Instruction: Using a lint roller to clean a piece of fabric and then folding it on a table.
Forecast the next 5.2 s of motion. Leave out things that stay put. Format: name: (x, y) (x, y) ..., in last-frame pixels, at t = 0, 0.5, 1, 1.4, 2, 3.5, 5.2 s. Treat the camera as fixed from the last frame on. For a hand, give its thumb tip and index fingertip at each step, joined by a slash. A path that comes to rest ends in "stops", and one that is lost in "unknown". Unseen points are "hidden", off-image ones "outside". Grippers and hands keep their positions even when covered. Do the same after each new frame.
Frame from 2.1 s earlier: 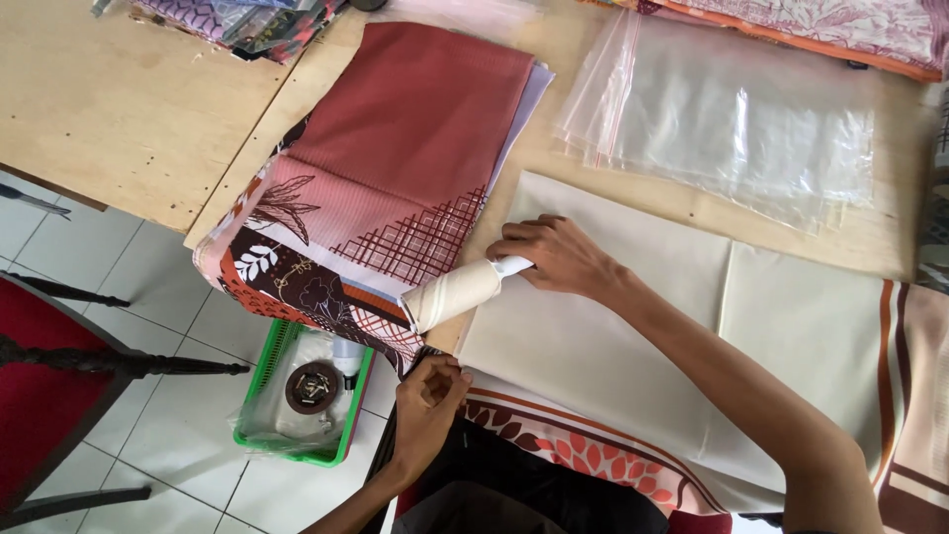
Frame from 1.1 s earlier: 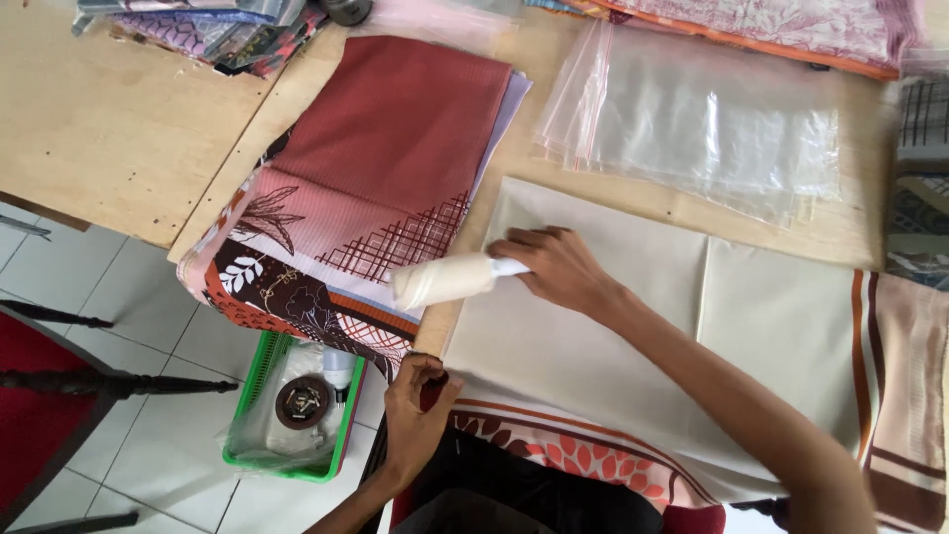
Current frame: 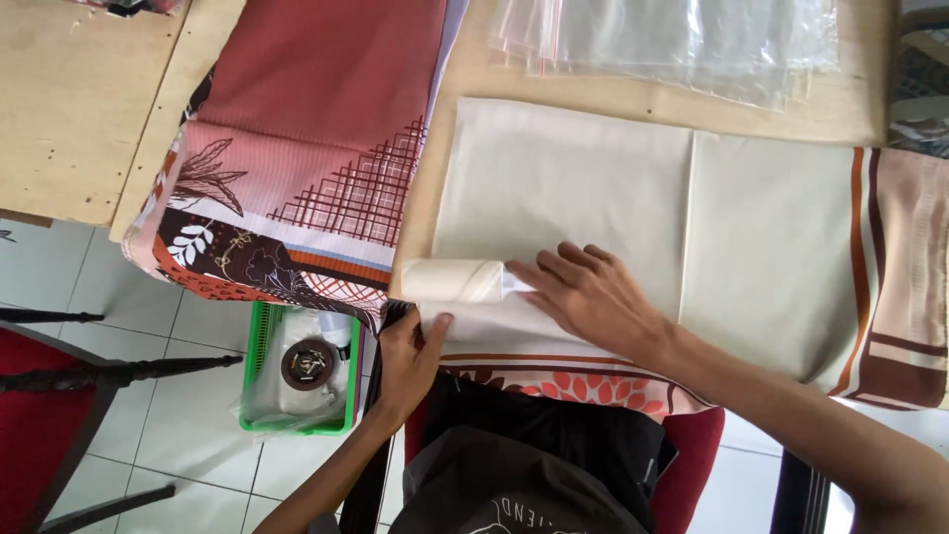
white lint roller: (469, 282) (522, 133) (490, 289) (682, 309) (896, 365) (853, 79) hidden
cream scarf with brown striped border: (679, 264) (684, 274) (680, 270) (680, 270) (680, 270) (654, 289) (634, 327)
left hand: (444, 318)/(429, 350) (433, 318)/(424, 338) (499, 263)/(497, 202) (521, 256)/(516, 203) (529, 258)/(518, 196) (496, 123)/(463, 140) (216, 133)/(224, 133)
right hand: (526, 283)/(516, 262) (569, 203)/(564, 165) (498, 364)/(485, 375) (658, 379)/(652, 388) (835, 436)/(800, 427) (824, 174)/(820, 160) outside

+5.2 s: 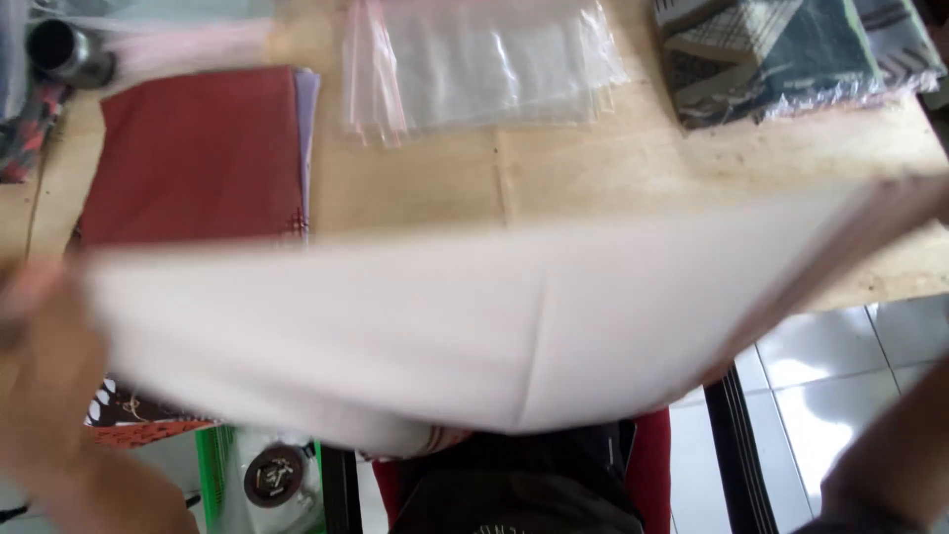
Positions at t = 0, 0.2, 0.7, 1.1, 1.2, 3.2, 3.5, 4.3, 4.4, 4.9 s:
white lint roller: hidden hidden (746, 50) (830, 80) (815, 86) hidden (829, 88) (725, 70) (727, 68) (761, 65)
cream scarf with brown striped border: (526, 334) (524, 279) (522, 267) (510, 272) (512, 273) (578, 329) (541, 301) (539, 272) stops
left hand: (72, 283)/(82, 280) (268, 115)/(236, 156) (349, 131)/(333, 155) (322, 124)/(297, 152) (327, 122)/(305, 149) (164, 228)/(144, 289) (359, 138)/(351, 154) (372, 154)/(360, 173) (373, 153)/(362, 172) (379, 174)/(365, 150)
right hand: (886, 146)/(899, 129) (840, 104)/(834, 90) (712, 85)/(705, 78) (736, 125)/(755, 126) (716, 156)/(739, 151) (870, 127)/(876, 127) (765, 128)/(761, 135) (703, 120)/(716, 130) (704, 121)/(716, 130) (722, 118)/(728, 130)

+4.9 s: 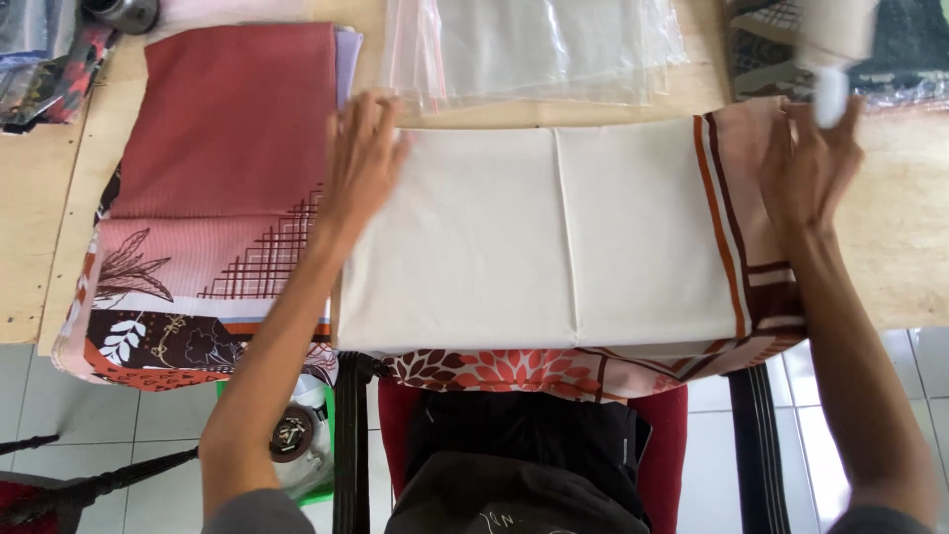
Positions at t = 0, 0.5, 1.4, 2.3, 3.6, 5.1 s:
white lint roller: (835, 44) (674, 201) outside (915, 310) (933, 312) (861, 300)
cream scarf with brown striped border: (569, 252) (570, 256) (558, 256) (552, 242) (547, 247) (565, 238)
left hand: (411, 136)/(399, 110) (454, 272)/(444, 217) (497, 280)/(504, 221) (668, 384)/(678, 353) (763, 115)/(755, 114) (544, 248)/(542, 179)
right hand: (782, 102)/(787, 117) (680, 303)/(663, 278) (823, 328)/(832, 346) (776, 335)/(800, 342) (812, 346)/(806, 349) (825, 383)/(793, 376)

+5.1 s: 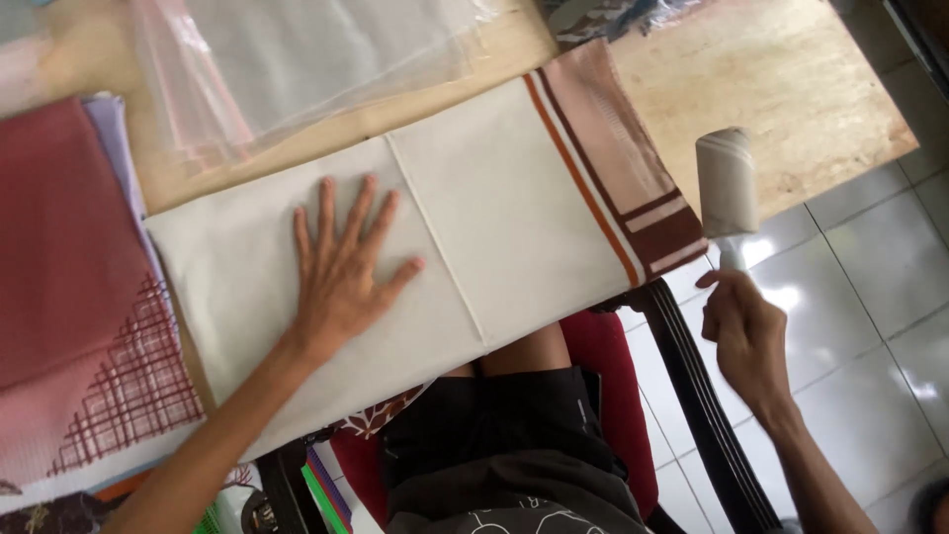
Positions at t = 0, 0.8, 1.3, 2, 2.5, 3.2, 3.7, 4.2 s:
white lint roller: (728, 203) (566, 213) (661, 136) (473, 191) (499, 158) (492, 204) (500, 234) (554, 257)
left hand: (419, 264)/(390, 192) (361, 241)/(328, 176) (355, 237)/(322, 171) (357, 238)/(323, 169) (359, 237)/(323, 169) (360, 235)/(323, 168) (360, 236)/(324, 169) (381, 314)/(344, 239)
right hand: (722, 292)/(694, 294) (607, 290)/(582, 278) (653, 257)/(642, 231) (540, 246)/(522, 230) (554, 233)/(519, 217) (549, 244)/(550, 215) (561, 280)/(557, 249) (601, 339)/(594, 310)

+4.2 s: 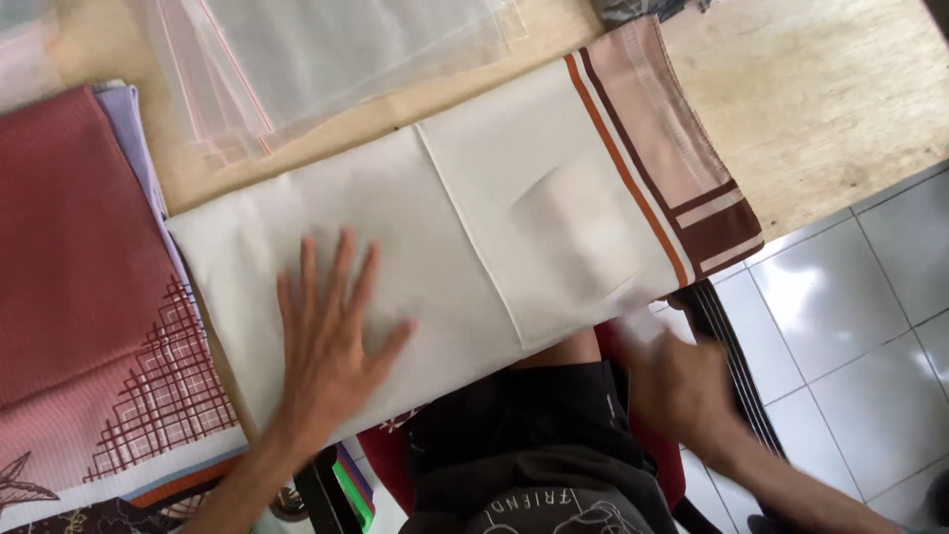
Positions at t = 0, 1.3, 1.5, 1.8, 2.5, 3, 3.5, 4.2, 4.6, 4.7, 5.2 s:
white lint roller: (590, 252) (426, 315) (326, 245) (308, 341) (287, 302) (325, 358) (507, 320) (682, 258) (571, 298) (611, 267) (541, 176)
left hand: (411, 319)/(372, 240) (416, 431)/(380, 371) (404, 430)/(372, 384) (388, 431)/(362, 395) (375, 444)/(326, 397) (163, 531)/(174, 418) (308, 386)/(271, 328) (359, 363)/(308, 316) (364, 365)/(311, 315) (363, 365)/(309, 315) (416, 266)/(392, 187)
right hand: (639, 340)/(633, 309) (500, 321)/(479, 294) (401, 227)/(378, 211) (352, 296)/(333, 283) (353, 272)/(328, 258) (379, 414)/(376, 415) (523, 388)/(526, 406) (683, 338)/(687, 352) (619, 358)/(614, 369) (660, 345)/(655, 341) (568, 254)/(581, 223)

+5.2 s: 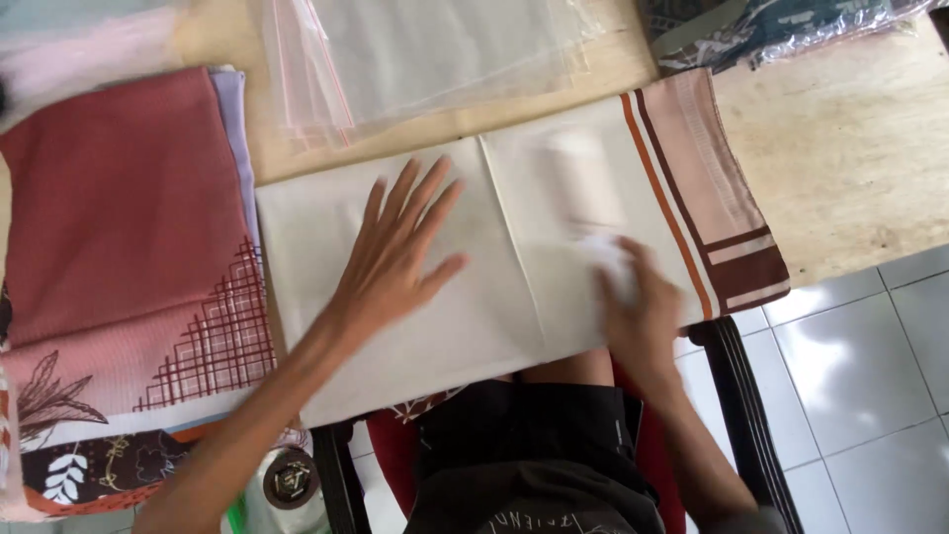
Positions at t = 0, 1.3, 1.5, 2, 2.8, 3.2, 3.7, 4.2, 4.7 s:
white lint roller: (589, 197) (585, 198) (728, 141) (667, 136) (689, 112) (454, 182) (696, 99) (400, 201) (413, 180)
left hand: (466, 260)/(458, 186) (454, 215)/(445, 151) (455, 214)/(446, 150) (452, 216)/(442, 150) (452, 213)/(438, 145) (392, 234)/(367, 174) (376, 229)/(343, 171) (363, 228)/(325, 176) (355, 223)/(322, 172)
right hand: (604, 271)/(619, 244) (603, 251)/(619, 235) (713, 197)/(736, 187) (663, 197)/(687, 178) (691, 177)/(704, 166) (492, 240)/(489, 215) (690, 163)/(703, 143) (449, 248)/(433, 226) (444, 235)/(430, 235)

